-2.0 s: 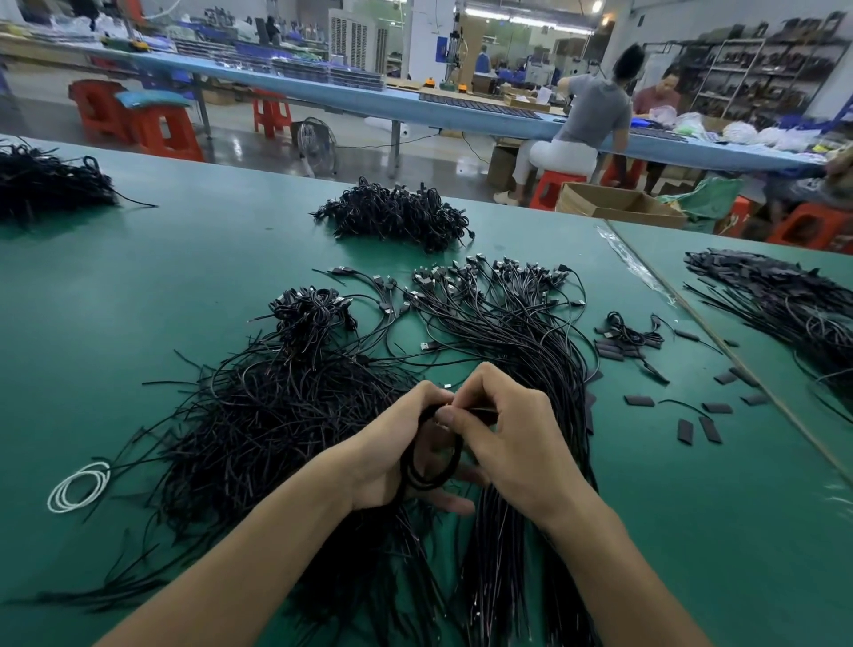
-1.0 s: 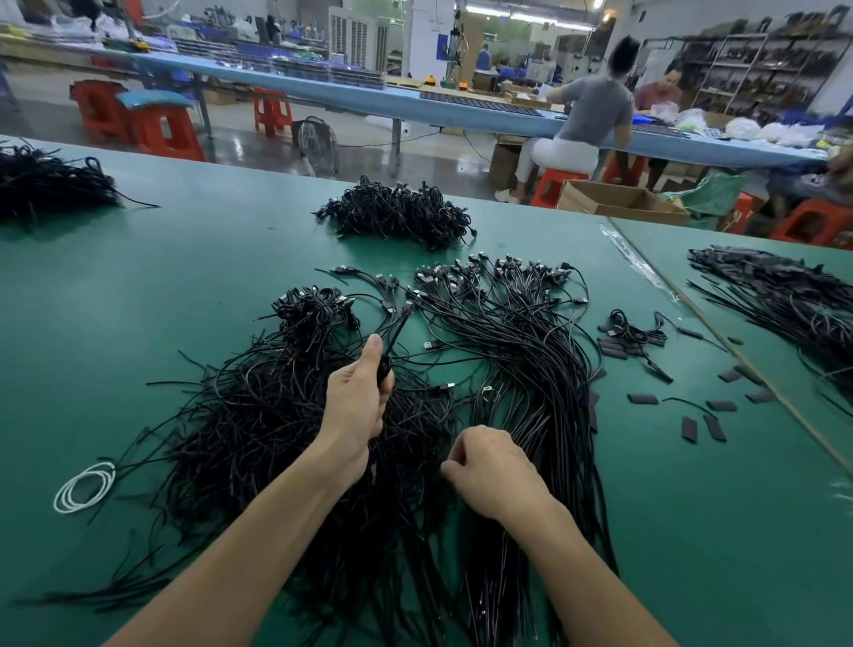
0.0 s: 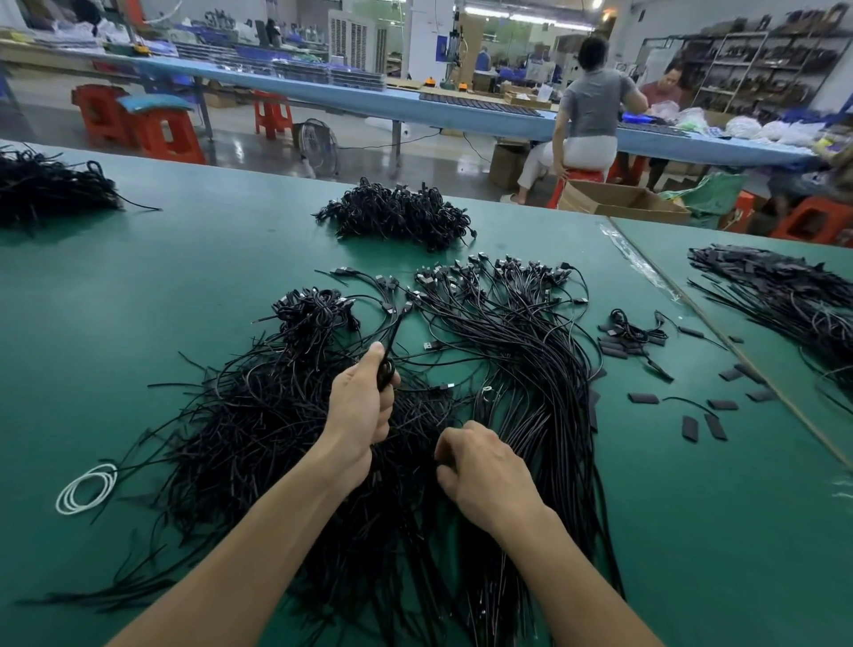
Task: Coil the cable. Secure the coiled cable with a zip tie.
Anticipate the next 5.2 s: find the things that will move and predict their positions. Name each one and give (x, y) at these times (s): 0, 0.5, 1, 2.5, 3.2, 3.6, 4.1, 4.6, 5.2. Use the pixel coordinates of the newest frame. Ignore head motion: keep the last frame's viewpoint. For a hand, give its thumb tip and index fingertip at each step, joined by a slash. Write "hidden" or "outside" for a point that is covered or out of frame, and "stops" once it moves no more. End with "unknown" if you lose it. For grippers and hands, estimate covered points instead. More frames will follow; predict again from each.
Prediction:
black USB cable: (385, 375) (381, 369) (440, 402) (433, 452) (432, 455) (433, 466) (430, 447) (453, 378) (442, 414)
thin black zip tie: hidden (460, 400) (465, 378) hidden hidden hidden hidden (453, 384) (456, 387)
left hand: (376, 342)/(397, 381) (370, 336)/(400, 377) (437, 362)/(465, 368) (472, 507)/(460, 473) (447, 485)/(461, 472) (457, 496)/(451, 480) (450, 439)/(459, 425) (462, 392)/(451, 376) (428, 352)/(450, 356)
right hand: (436, 456)/(435, 447) (474, 393)/(474, 388) (454, 398)/(432, 394) (435, 431)/(436, 436) (433, 439)/(418, 423) (435, 438)/(442, 439) (444, 399)/(447, 410) (464, 378)/(456, 387) (451, 399)/(453, 412)

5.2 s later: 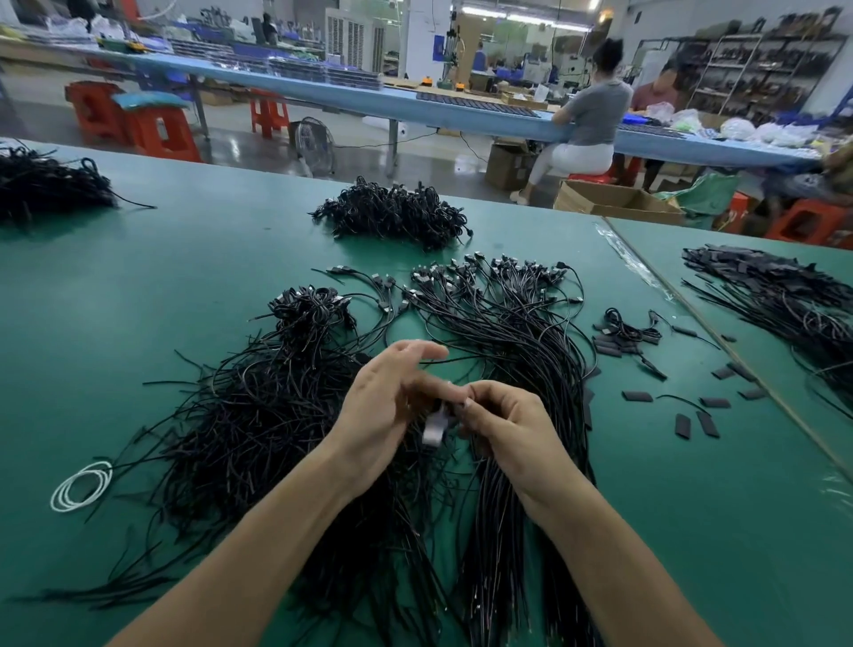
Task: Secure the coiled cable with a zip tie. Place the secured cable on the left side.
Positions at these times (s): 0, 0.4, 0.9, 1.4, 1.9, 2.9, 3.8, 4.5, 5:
black USB cable: (437, 411) (453, 379) (444, 383) (455, 397) (440, 392) (328, 294) hidden hidden hidden
black USB cable: hidden hidden hidden hidden hidden hidden (450, 391) (484, 345) (453, 333)
thin black zip tie: (451, 384) (453, 387) (447, 391) (457, 402) (446, 391) hidden hidden hidden hidden
left hand: (424, 348)/(446, 353) (477, 400)/(445, 379) (406, 341)/(439, 342) (483, 412)/(440, 380) (421, 386)/(452, 380) (340, 295)/(316, 276) (455, 401)/(485, 359) (469, 310)/(434, 351) (352, 268)/(335, 328)
right hand: (446, 396)/(448, 409) (462, 381)/(457, 390) (448, 393)/(446, 406) (463, 384)/(460, 398) (451, 389)/(447, 399) (477, 440)/(485, 425) (464, 382)/(459, 410) (529, 352)/(534, 400) (564, 355)/(567, 391)

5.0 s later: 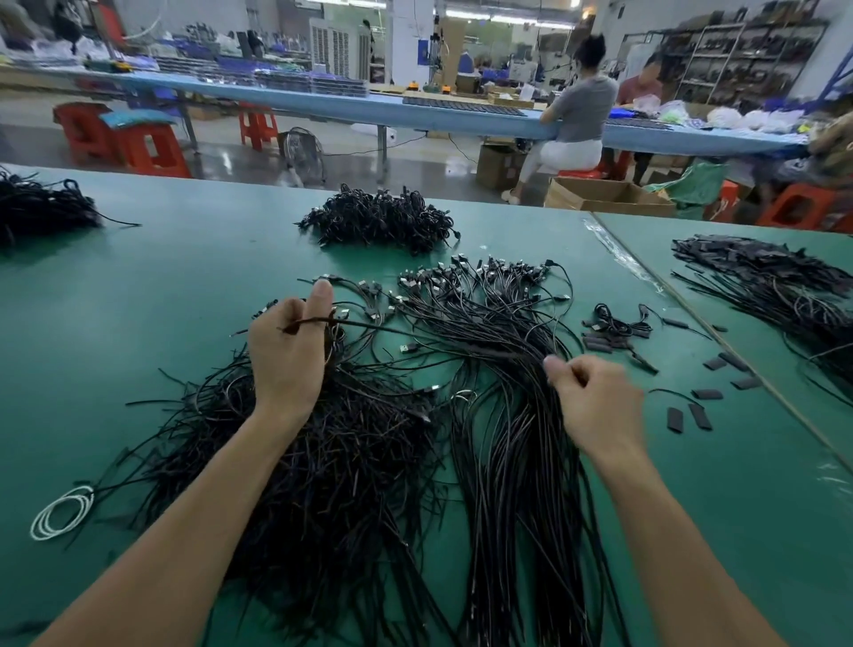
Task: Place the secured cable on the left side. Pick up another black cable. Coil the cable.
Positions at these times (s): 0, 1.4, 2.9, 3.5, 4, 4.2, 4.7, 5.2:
black USB cable: (433, 339) (443, 366) (405, 396) (388, 411) (422, 441) (409, 439) (396, 456) (408, 450)
left hand: (325, 278)/(312, 340) (415, 382)/(372, 409) (409, 346)/(440, 365) (397, 319)/(392, 369) (445, 384)/(448, 459) (447, 385)/(413, 450) (435, 384)/(394, 443) (422, 400)/(450, 438)
right hand: (547, 355)/(553, 391) (502, 353)/(488, 370) (418, 414)/(425, 440) (425, 391)/(421, 428) (429, 420)/(433, 429) (429, 415)/(451, 414) (421, 416)/(435, 421) (403, 406)/(419, 416)

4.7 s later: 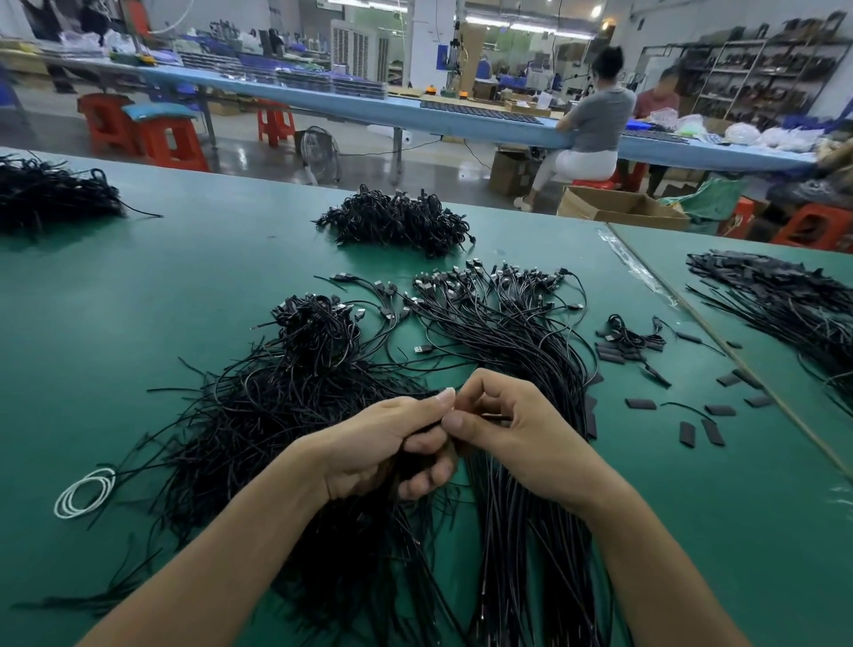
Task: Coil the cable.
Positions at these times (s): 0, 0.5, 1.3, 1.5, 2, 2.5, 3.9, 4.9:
black USB cable: (416, 454) (427, 449) (372, 403) (375, 394) (422, 413) (412, 396) (435, 451) (453, 385)
thin black zip tie: hidden hidden hidden hidden (448, 378) (428, 369) hidden (454, 399)
left hand: (457, 386)/(415, 441) (441, 401)/(470, 440) (370, 347)/(377, 399) (358, 340)/(388, 408) (428, 384)/(442, 388) (397, 346)/(450, 374) (457, 492)/(456, 481) (469, 402)/(468, 421)
right hand: (441, 416)/(456, 421) (423, 406)/(440, 416) (429, 467)/(438, 470) (438, 462)/(444, 466) (454, 383)/(452, 382) (431, 405)/(414, 393) (419, 454)/(404, 457) (455, 386)/(462, 386)

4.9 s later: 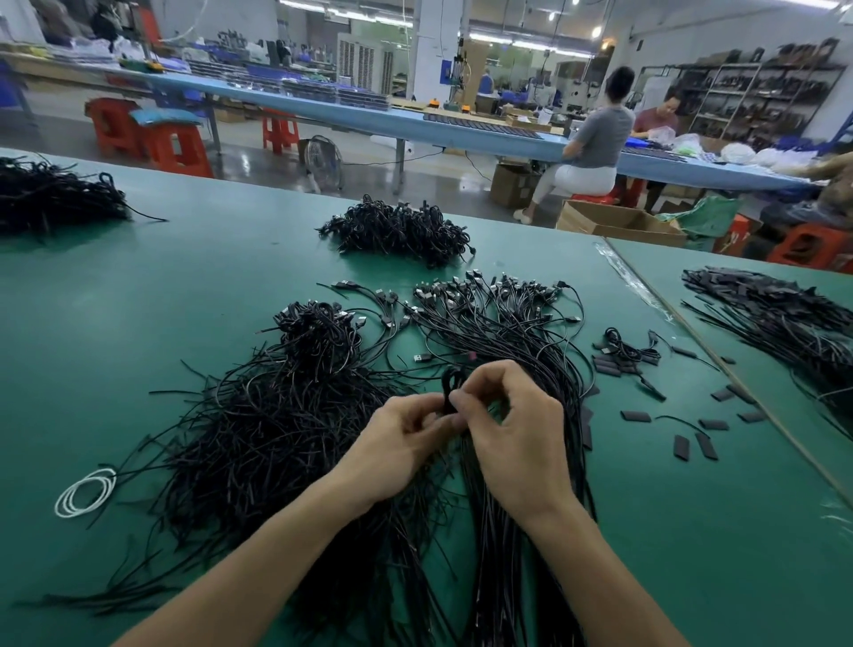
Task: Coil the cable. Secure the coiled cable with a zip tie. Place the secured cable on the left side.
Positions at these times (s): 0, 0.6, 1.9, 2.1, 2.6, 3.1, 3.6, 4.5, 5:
black USB cable: (453, 394) (428, 412) (451, 407) (445, 407) (444, 395) (340, 332) (337, 325) hidden hidden
black USB cable: hidden hidden hidden hidden hidden hidden hidden (448, 353) (517, 383)
left hand: (468, 410)/(466, 429) (431, 367)/(446, 347) (469, 429)/(434, 429) (430, 396)/(436, 404) (439, 419)/(427, 394) (334, 327)/(330, 316) (348, 330)/(336, 324) (413, 317)/(412, 360) (487, 379)/(461, 395)
right hand: (454, 394)/(462, 394) (440, 412)/(449, 408) (459, 412)/(496, 419) (456, 415)/(485, 419) (439, 429)/(464, 432) (460, 445)/(488, 444) (476, 427)/(488, 430) (491, 352)/(503, 386) (573, 376)/(584, 407)

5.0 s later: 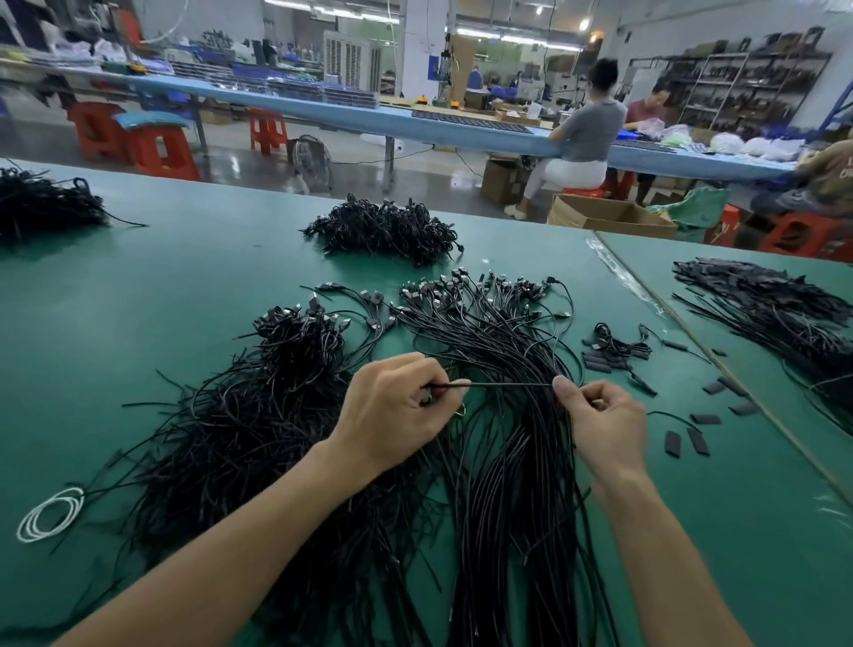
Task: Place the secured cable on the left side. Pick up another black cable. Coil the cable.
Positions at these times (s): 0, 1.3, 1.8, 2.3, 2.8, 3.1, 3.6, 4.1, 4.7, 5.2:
black USB cable: (500, 384) (465, 353) (448, 382) (430, 408) (389, 422) (405, 422) (379, 443) (419, 457) (395, 478) (399, 460)
left hand: (467, 382)/(441, 399) (433, 381)/(398, 399) (463, 349)/(425, 417) (442, 389)/(443, 435) (410, 336)/(422, 381) (419, 389)/(439, 416) (409, 352)/(403, 398) (433, 413)/(432, 460) (437, 410)/(394, 464) (420, 389)/(456, 463)
right hand: (558, 375)/(571, 406) (541, 344)/(520, 364) (463, 391)/(453, 415) (450, 403)/(447, 435) (426, 408)/(418, 443) (415, 435)/(424, 473) (426, 392)/(420, 428) (424, 443)/(427, 463) (423, 439)/(441, 436) (404, 415)/(416, 417)

